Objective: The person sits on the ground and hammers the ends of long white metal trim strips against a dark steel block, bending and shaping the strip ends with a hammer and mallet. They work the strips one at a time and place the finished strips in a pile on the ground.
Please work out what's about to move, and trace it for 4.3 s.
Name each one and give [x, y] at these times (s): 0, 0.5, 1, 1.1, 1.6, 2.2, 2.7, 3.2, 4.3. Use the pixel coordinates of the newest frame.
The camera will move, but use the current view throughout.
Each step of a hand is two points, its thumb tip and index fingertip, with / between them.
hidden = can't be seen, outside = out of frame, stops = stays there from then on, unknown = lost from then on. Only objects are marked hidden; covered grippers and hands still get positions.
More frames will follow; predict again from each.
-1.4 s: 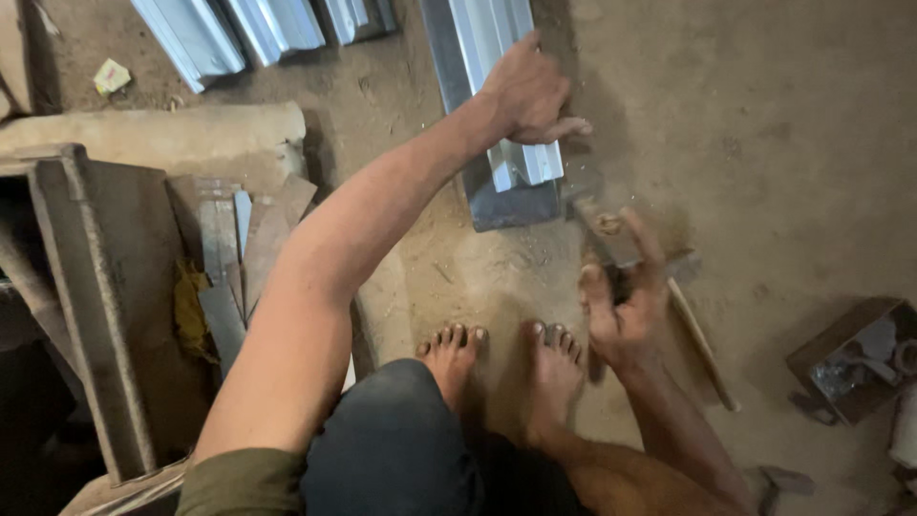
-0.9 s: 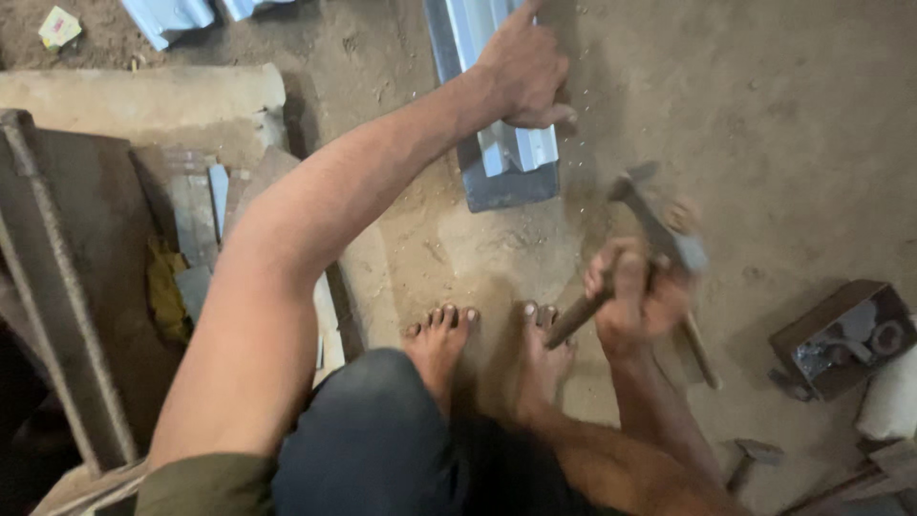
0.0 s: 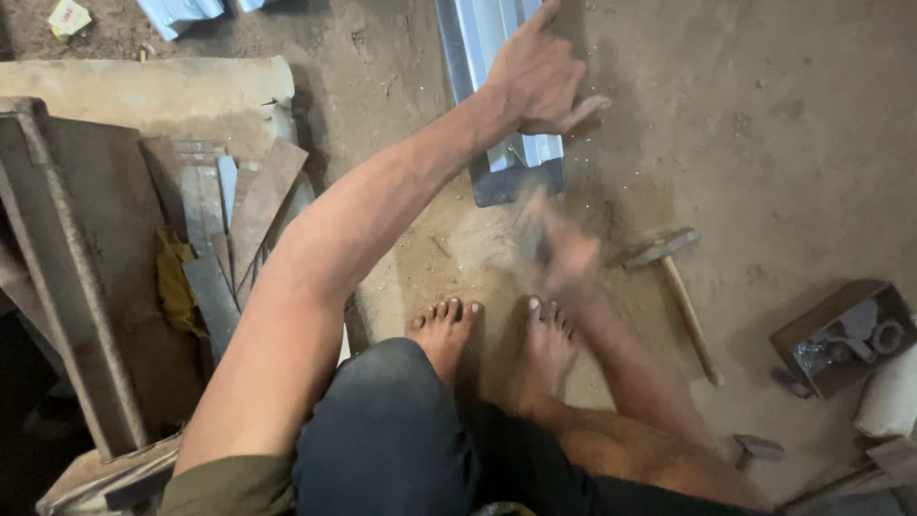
long silvery-white metal trim strip: [499, 43] [498, 29] outside outside outside outside outside outside outside
small steel hammer with dark handle: [530, 236] [505, 243] [522, 270] [522, 267] [522, 262] [531, 268] [532, 282] [526, 277] hidden
left hand: [602, 98]/[539, 98] [600, 98]/[538, 97] [606, 179]/[601, 145] [602, 153]/[594, 102] [457, 90]/[421, 53] outside outside outside outside
right hand: [531, 244]/[546, 206] [519, 250]/[528, 204] [517, 281]/[530, 246] [517, 279]/[530, 245] [514, 275]/[533, 250] [522, 282]/[540, 262] [524, 295]/[537, 271] [518, 292]/[532, 261] [678, 270]/[677, 187]

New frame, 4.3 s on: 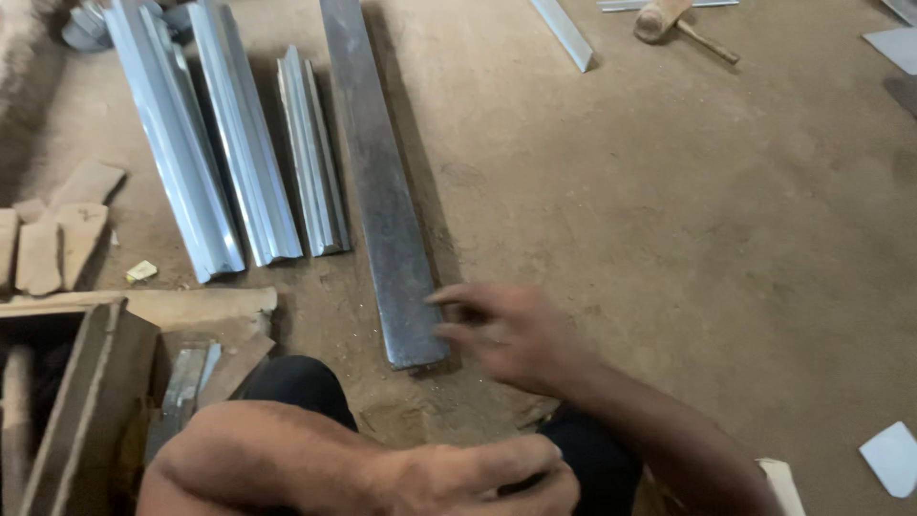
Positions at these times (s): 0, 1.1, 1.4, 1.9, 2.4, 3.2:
left hand: [550, 490]/[542, 496] [536, 412]/[547, 406] [533, 357]/[525, 352] [311, 283]/[302, 275] [349, 354]/[337, 355] [374, 319]/[371, 322]
right hand: [449, 334]/[443, 301] [399, 351]/[378, 320] [398, 345]/[377, 317] [395, 326]/[377, 301] [417, 314]/[403, 290] [454, 294]/[450, 276]

